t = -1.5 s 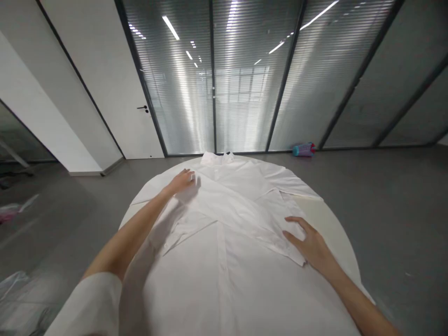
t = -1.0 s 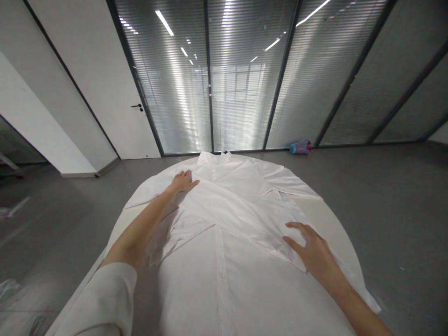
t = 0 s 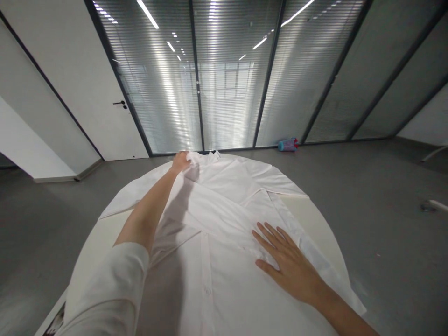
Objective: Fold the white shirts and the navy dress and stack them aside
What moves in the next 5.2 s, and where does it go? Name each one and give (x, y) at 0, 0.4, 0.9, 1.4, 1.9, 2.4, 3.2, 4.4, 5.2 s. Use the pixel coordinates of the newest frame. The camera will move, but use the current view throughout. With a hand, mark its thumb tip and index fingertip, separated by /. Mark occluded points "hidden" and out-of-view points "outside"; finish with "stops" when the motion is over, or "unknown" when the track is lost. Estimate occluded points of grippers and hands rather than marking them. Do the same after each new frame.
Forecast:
white button-up shirt: (208, 238) (208, 233) (209, 239) (210, 238) (210, 238) (208, 247) (206, 257) (208, 240) (208, 260)
right hand: (258, 260)/(251, 233) (258, 259)/(252, 233) (257, 258)/(251, 234) (257, 259)/(251, 233) (257, 260)/(251, 234) (256, 265)/(251, 235) (295, 245)/(291, 243) (301, 239)/(296, 241) (277, 197)/(279, 202)

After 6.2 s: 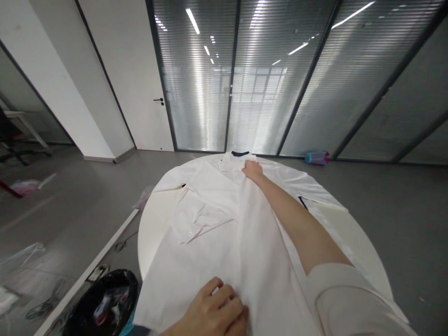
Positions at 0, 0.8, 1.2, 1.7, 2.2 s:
white button-up shirt: (227, 238) (225, 236) (223, 229) (224, 227) (226, 232)
left hand: (244, 304)/(237, 319) (233, 306)/(223, 324) (280, 297)/(275, 270) (287, 315)/(297, 304) (201, 243)/(203, 238)
right hand: (245, 170)/(245, 167) (236, 171)/(239, 171) (231, 170)/(240, 162) (231, 166)/(238, 161) (237, 163)/(238, 161)

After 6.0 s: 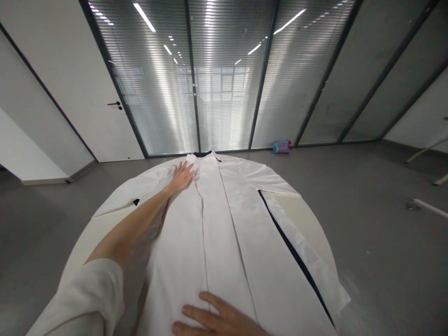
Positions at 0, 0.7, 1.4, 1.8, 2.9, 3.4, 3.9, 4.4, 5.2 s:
white button-up shirt: (199, 238) (195, 264) (197, 230) (196, 234) (199, 221) (203, 228) (203, 225) (202, 227) (205, 229)
left hand: (193, 174)/(194, 167) outside (170, 230)/(173, 239) (173, 237)/(177, 217) unknown
right hand: outside (262, 330)/(239, 332) (228, 228)/(228, 236) (217, 240)/(213, 218) (228, 230)/(223, 217) (213, 164)/(214, 162) (208, 155)/(210, 154) (229, 194)/(221, 198) (214, 187)/(217, 179)

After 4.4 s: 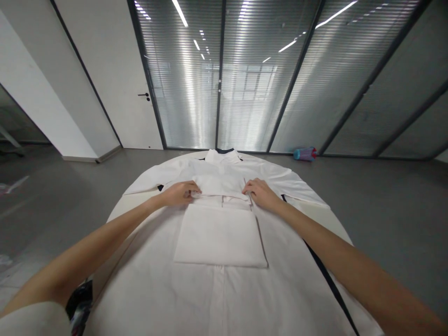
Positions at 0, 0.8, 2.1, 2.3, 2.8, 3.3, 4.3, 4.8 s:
white button-up shirt: (221, 219) (221, 221) (216, 248) (213, 247) (199, 248) (196, 248) (337, 242) (334, 233)
left hand: (193, 198)/(201, 195) (204, 181)/(200, 177) (211, 241)/(216, 215) (207, 238)/(212, 214) (191, 239)/(198, 216) (151, 215)/(161, 209) (168, 231)/(170, 221) (132, 209)/(131, 205)
right hand: (250, 192)/(242, 196) (235, 183)/(238, 176) (217, 242)/(216, 216) (214, 239)/(214, 213) (198, 234)/(200, 213) (202, 204)/(205, 199) (318, 223)/(315, 212) unknown

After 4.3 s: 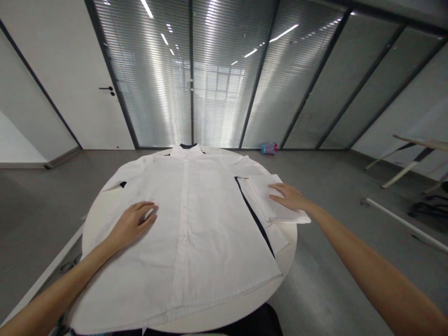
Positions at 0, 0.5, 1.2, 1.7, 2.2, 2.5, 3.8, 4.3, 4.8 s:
white button-up shirt: (186, 229) (186, 229) (187, 218) (185, 226) (186, 226) (187, 226) (191, 225) (188, 223) (190, 219)
left hand: (154, 214)/(155, 207) (113, 203)/(110, 201) (112, 204)/(108, 202) (164, 174)/(161, 168) (180, 185)/(184, 182) (165, 169)/(164, 169) (147, 232)/(151, 220) (140, 234)/(146, 218) (136, 244)/(140, 228)

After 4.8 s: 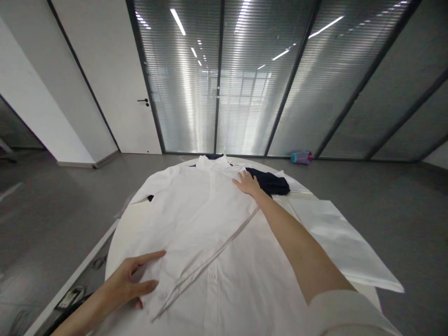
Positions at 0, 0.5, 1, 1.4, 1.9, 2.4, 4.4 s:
left hand: (156, 279)/(162, 254) (185, 272)/(194, 246) (139, 217)/(138, 215) (135, 223)/(134, 226) (111, 209)/(111, 215) (169, 175)/(175, 173) (188, 191)/(188, 181)
right hand: (233, 179)/(239, 174) (230, 183)/(233, 177) (231, 183)/(234, 178) (232, 183)/(234, 178) (232, 183)/(234, 179) (233, 183)/(235, 179) (281, 221)/(285, 218)

